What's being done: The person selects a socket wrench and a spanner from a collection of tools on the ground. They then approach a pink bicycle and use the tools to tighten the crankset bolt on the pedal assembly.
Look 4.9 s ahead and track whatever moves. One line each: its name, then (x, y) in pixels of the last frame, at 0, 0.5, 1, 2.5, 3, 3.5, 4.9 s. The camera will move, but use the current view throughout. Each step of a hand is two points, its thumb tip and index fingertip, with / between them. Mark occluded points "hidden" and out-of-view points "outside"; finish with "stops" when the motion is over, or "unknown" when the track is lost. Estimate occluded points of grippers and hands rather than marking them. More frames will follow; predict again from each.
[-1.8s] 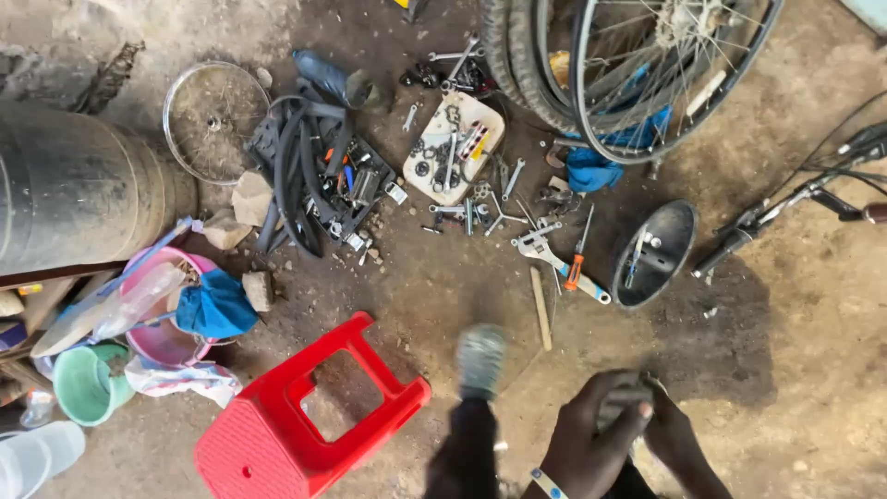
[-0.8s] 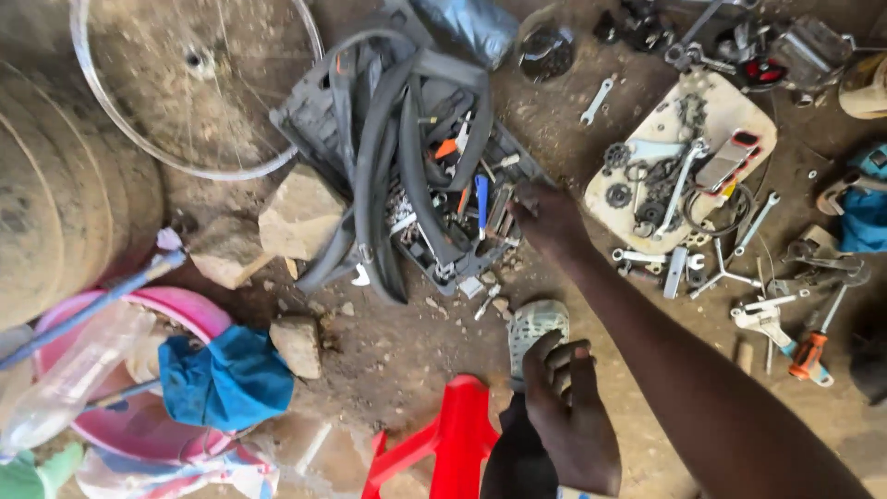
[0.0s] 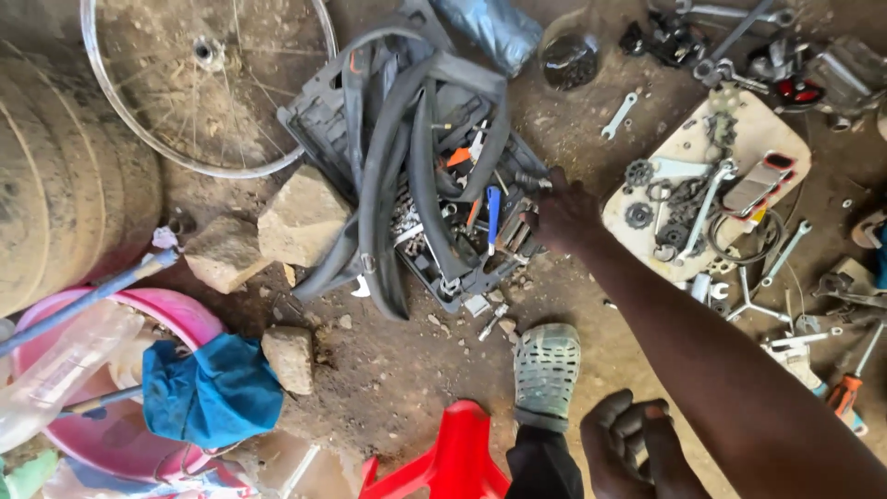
small dark metal crank puller: (532, 182) (656, 352) (760, 485) (597, 272) stops
chrome socket wrench: (493, 322) (493, 322) (493, 322) hidden (550, 306) outside outside
left hand: (633, 394)/(615, 380) (663, 445)/(608, 412) (777, 485)/(773, 461) unknown
right hand: (532, 201)/(547, 202) (686, 389)/(703, 403) outside/(802, 497) (486, 312)/(505, 298) (559, 304)/(562, 310) outside outside

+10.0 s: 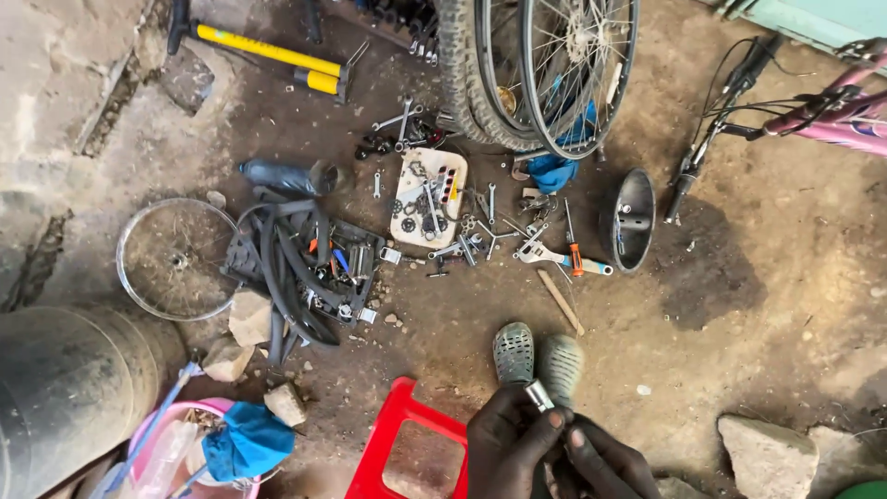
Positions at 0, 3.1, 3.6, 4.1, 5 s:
chrome socket wrench: (547, 408) hidden (422, 281) (443, 284) (475, 300)
silver combination spanner: (449, 249) (445, 258) (441, 259) (465, 281) (489, 297)
right hand: (572, 436)/(542, 429) (446, 260)/(448, 263) (459, 281)/(453, 288) (497, 300)/(493, 294) (510, 310)/(504, 299)

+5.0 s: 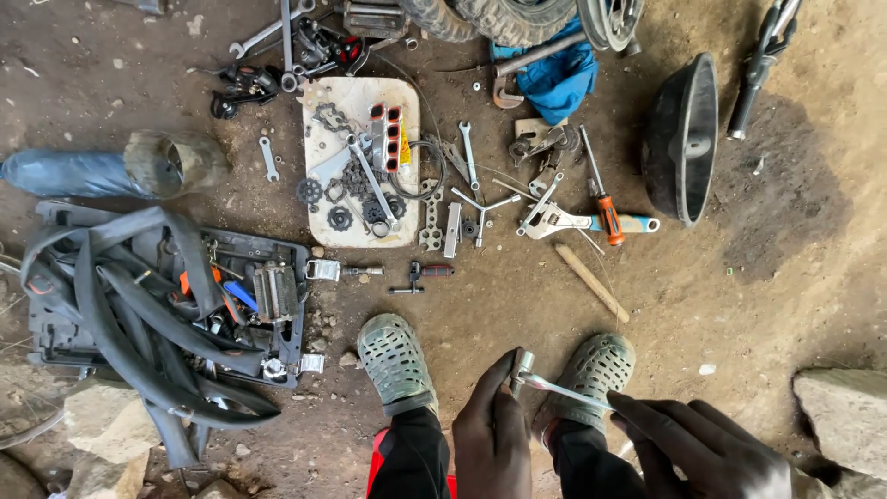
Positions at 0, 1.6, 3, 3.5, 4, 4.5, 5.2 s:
chrome socket wrench: (520, 377) (385, 364) hidden hidden (194, 320) (162, 366) (297, 366)
silver combination spanner: (571, 394) (446, 227) (410, 217) stops
large silver combination spanner: (287, 36) (287, 36) (267, 11) (261, 14) (226, 244) (290, 341) (385, 371)
left hand: (502, 396)/(523, 352) (394, 353)/(420, 364) unknown
right hand: (626, 413)/(610, 394) (446, 240)/(443, 232) (277, 87)/(287, 61) (277, 47)/(292, 47) (293, 253)/(285, 269) (373, 334)/(352, 327) (418, 399)/(402, 377)

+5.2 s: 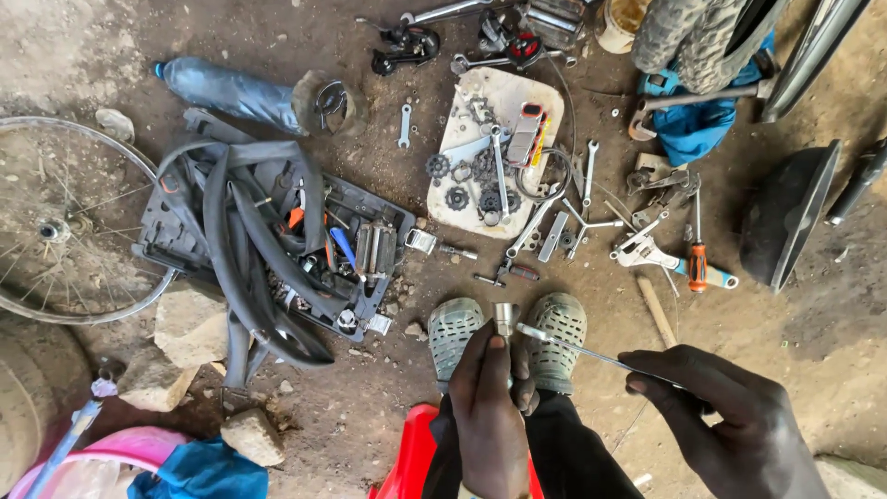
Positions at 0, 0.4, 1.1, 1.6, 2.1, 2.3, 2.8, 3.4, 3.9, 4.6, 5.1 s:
chrome socket wrench: (504, 333) (500, 341) (425, 333) (407, 284) (430, 284) (409, 282) (319, 321) (420, 306) (456, 325) (399, 330) (379, 376)
large silver combination spanner: (603, 358) (593, 369) (511, 228) (479, 241) stops
double-ended ring spanner: hidden hidden hidden hidden hidden hidden hidden (337, 297) (345, 294) (389, 285) (389, 285)
bunch of grey inner tubes: (245, 243) (245, 243) (245, 243) (245, 243) (245, 243) (245, 243) (245, 243) (245, 243) (245, 243) (237, 238) (224, 233)
left hand: (503, 343)/(517, 370) (496, 345)/(515, 364) (435, 333)/(445, 336) (389, 319)/(393, 286) (341, 269)/(321, 252) (316, 274)/(297, 259) (321, 281)/(311, 258) (245, 316)/(268, 316) (303, 316)/(312, 309) (299, 319)/(289, 288) (266, 271)/(231, 261)
right hand: (636, 389)/(625, 367) (612, 387)/(603, 371) (497, 230)/(494, 233) (415, 288)/(408, 308) (424, 283)/(411, 306) (410, 282)/(392, 319) (321, 307)/(313, 342) (406, 282)/(381, 305) (436, 317)/(418, 337) (381, 322)/(367, 349) (352, 370)/(345, 407)

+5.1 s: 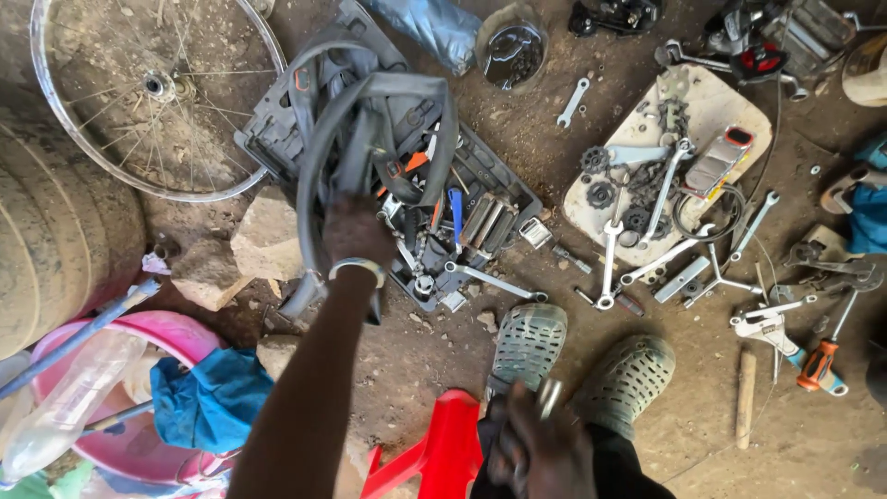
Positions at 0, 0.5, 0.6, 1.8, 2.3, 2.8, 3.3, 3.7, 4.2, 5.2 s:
chrome socket wrench: (546, 402) (586, 392) (588, 398) hidden hidden (572, 402) (608, 397) outside hidden hidden
long steel combination spanner: hidden hidden hidden hidden (422, 251) (453, 291) (515, 309) outside hidden hidden
left hand: (390, 218)/(356, 195) (381, 215)/(384, 175) (366, 219)/(369, 179) (419, 257)/(414, 250) (426, 250)/(413, 259) (462, 283)/(458, 287) (527, 310)/(515, 312) outside unknown
right hand: (517, 385)/(493, 420) (616, 371)/(536, 394) (615, 374)/(538, 395) unknown

